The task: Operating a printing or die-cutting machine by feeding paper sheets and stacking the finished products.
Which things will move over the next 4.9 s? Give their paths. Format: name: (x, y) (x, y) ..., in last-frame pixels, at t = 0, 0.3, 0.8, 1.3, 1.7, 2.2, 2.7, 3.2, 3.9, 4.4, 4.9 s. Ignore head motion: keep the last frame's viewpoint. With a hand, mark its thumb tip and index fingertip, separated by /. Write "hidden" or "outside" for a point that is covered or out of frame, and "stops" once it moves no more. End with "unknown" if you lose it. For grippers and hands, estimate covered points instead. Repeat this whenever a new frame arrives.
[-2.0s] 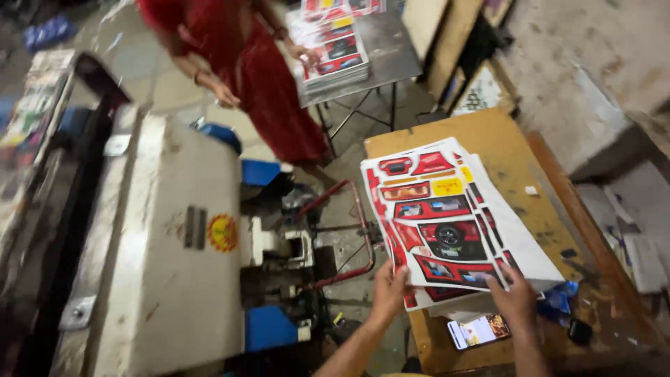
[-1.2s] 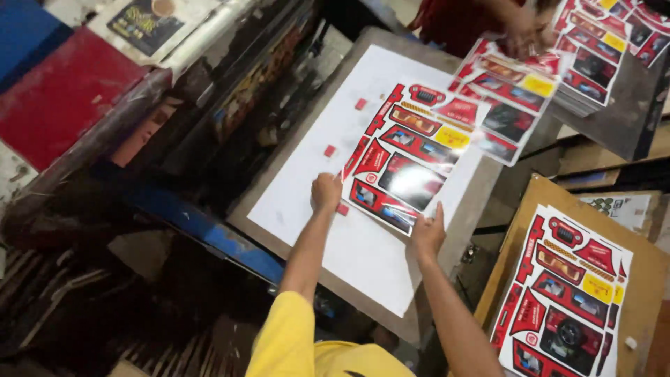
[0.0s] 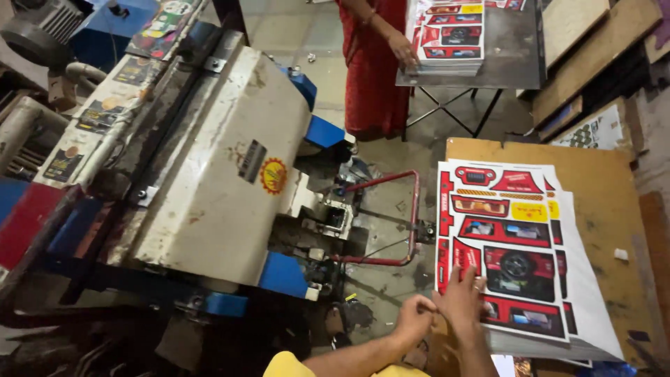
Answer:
red car sticker sheet: (500, 249) (503, 248) (430, 212) (352, 198) (382, 189) (498, 229) (495, 229) (428, 195) (295, 180) (248, 174) (248, 174)
red car sticker sheet: hidden hidden (519, 237) (519, 237) (519, 237) (519, 237) (519, 237) (519, 237) (519, 237) (519, 237) (515, 253)
left hand: (435, 316)/(437, 310) (439, 300)/(445, 302) (398, 252)/(406, 255) (292, 218)/(297, 221) (359, 317)/(364, 313) (410, 299)/(409, 298) (417, 265)/(419, 276) (385, 236)/(393, 238) (257, 219)/(257, 224) (246, 258)/(255, 261) (437, 320)/(441, 323)
right hand: (436, 293)/(462, 265) (447, 287)/(466, 264) (484, 281)/(480, 265) (356, 204)/(361, 192) (429, 217)/(430, 201) (532, 307)/(551, 288) (527, 302)/(549, 287) (459, 277)/(453, 257) (318, 225)/(320, 207) (429, 271)/(440, 249) (453, 300)/(462, 281)

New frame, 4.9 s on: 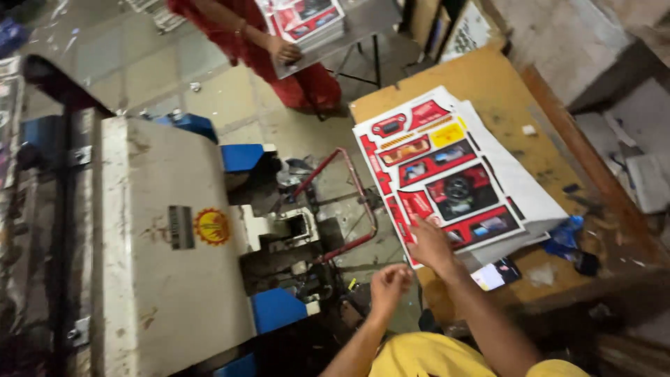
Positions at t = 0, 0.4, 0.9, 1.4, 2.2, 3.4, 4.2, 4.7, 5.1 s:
red car sticker sheet: (440, 178) (437, 170) (303, 198) (236, 217) hidden (173, 241) (173, 241) hidden hidden
red car sticker sheet: hidden hidden (438, 174) (438, 174) (450, 172) (285, 168) (218, 234) hidden hidden
red car sticker sheet: hidden hidden hidden hidden hidden (405, 198) (405, 198) (438, 181) (434, 188)
left hand: (406, 271)/(411, 271) (426, 222)/(429, 216) (280, 267)/(287, 261) (213, 276)/(218, 279) (384, 277)/(389, 277) (273, 259)/(282, 262) (208, 296)/(213, 300) (417, 289)/(420, 288) (426, 260)/(426, 261)
right hand: (411, 246)/(410, 225) (481, 217)/(494, 195) (369, 223)/(359, 213) (281, 241)/(275, 229) (416, 240)/(423, 211) (367, 215)/(357, 202) (322, 245)/(312, 226) (413, 234)/(417, 211) (500, 201)/(541, 178)

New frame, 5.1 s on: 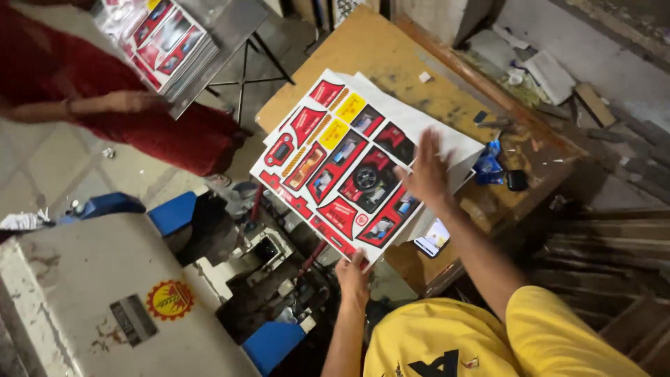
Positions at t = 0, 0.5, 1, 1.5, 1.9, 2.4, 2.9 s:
red car sticker sheet: (335, 178) (301, 199) (176, 264) (168, 294) hidden hidden hidden
red car sticker sheet: (372, 120) (372, 120) (372, 120) (372, 120) (372, 120) (361, 148) (346, 159)
left hand: (357, 249)/(359, 249) (294, 254)/(292, 241) (203, 328)/(213, 328) (187, 360)/(196, 369) (240, 346)/(249, 337) (362, 245)/(368, 243) (340, 231)/(343, 219)
right hand: (393, 170)/(419, 134) (382, 218)/(387, 198) (237, 278)/(227, 257) (231, 298)/(212, 291) (354, 234)/(347, 197) (362, 214)/(360, 207) (421, 184)/(422, 170)

